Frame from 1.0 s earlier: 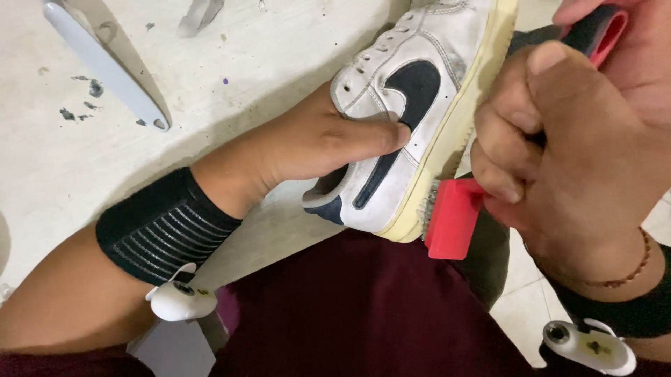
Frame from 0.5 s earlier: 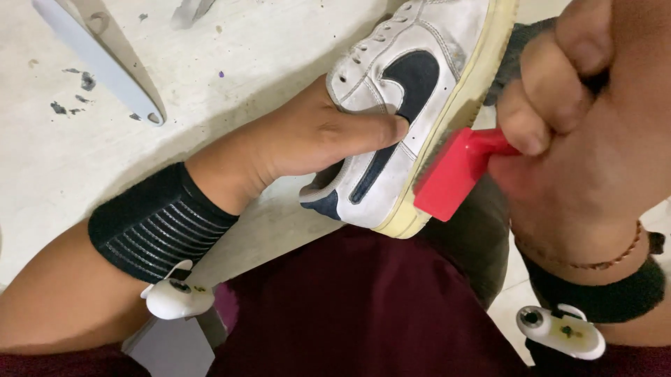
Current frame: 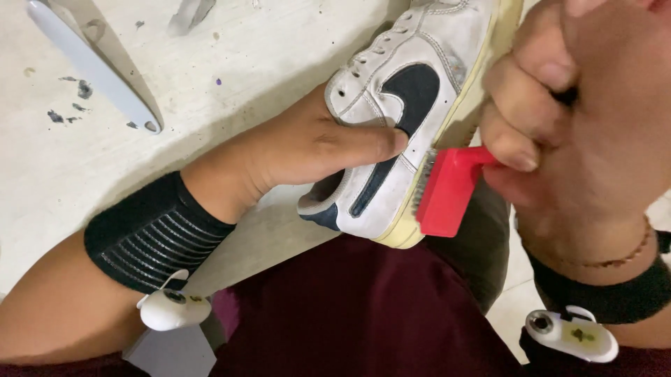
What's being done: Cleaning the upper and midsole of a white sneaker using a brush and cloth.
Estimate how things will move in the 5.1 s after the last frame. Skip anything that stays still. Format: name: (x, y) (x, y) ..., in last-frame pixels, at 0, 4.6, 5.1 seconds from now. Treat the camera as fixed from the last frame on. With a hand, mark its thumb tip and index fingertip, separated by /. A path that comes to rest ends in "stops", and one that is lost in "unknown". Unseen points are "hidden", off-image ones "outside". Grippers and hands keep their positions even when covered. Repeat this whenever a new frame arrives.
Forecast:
white sneaker with dark swoosh: (414, 117) (404, 98) (399, 100)
red brush with black grip: (484, 157) hidden outside
left hand: (403, 139)/(425, 116) (390, 119)/(411, 73) (388, 132)/(408, 88)

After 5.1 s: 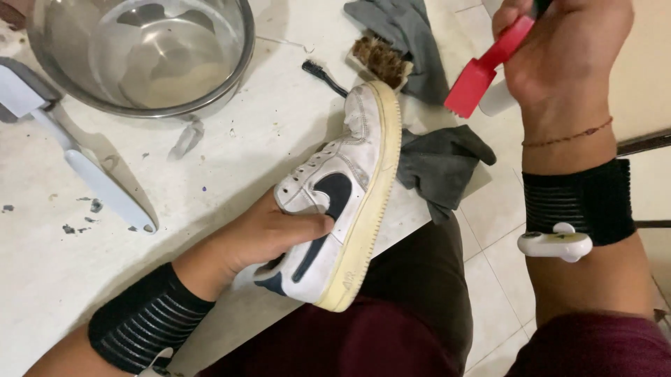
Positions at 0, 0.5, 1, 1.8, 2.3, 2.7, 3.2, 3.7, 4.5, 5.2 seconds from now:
white sneaker with dark swoosh: (341, 201) (308, 222) (314, 224) (317, 225) (313, 224) (316, 226) (320, 219) stops
red brush with black grip: (501, 52) (398, 36) (410, 35) stops
dark grey cloth: (442, 165) (442, 165) (442, 165) (442, 165) (422, 177) (389, 124) (332, 245) (369, 210) (330, 269) (424, 148)
left hand: (333, 226)/(348, 190) (291, 239)/(314, 209) (300, 243)/(320, 206) (303, 251)/(323, 211) (299, 239)/(318, 203) (305, 248)/(322, 215) (307, 232)/(323, 208) (306, 240)/(318, 232) (307, 242)/(329, 220) (308, 240)/(329, 217)
right hand: (540, 6)/(559, 6) (398, 45)/(379, 26) (366, 84)/(361, 79) (329, 49)/(323, 35) (433, 177)/(419, 151) (411, 115)/(399, 96) (341, 278)/(323, 270) (379, 214)/(361, 219) (336, 281)/(327, 275) (433, 127)/(421, 118)

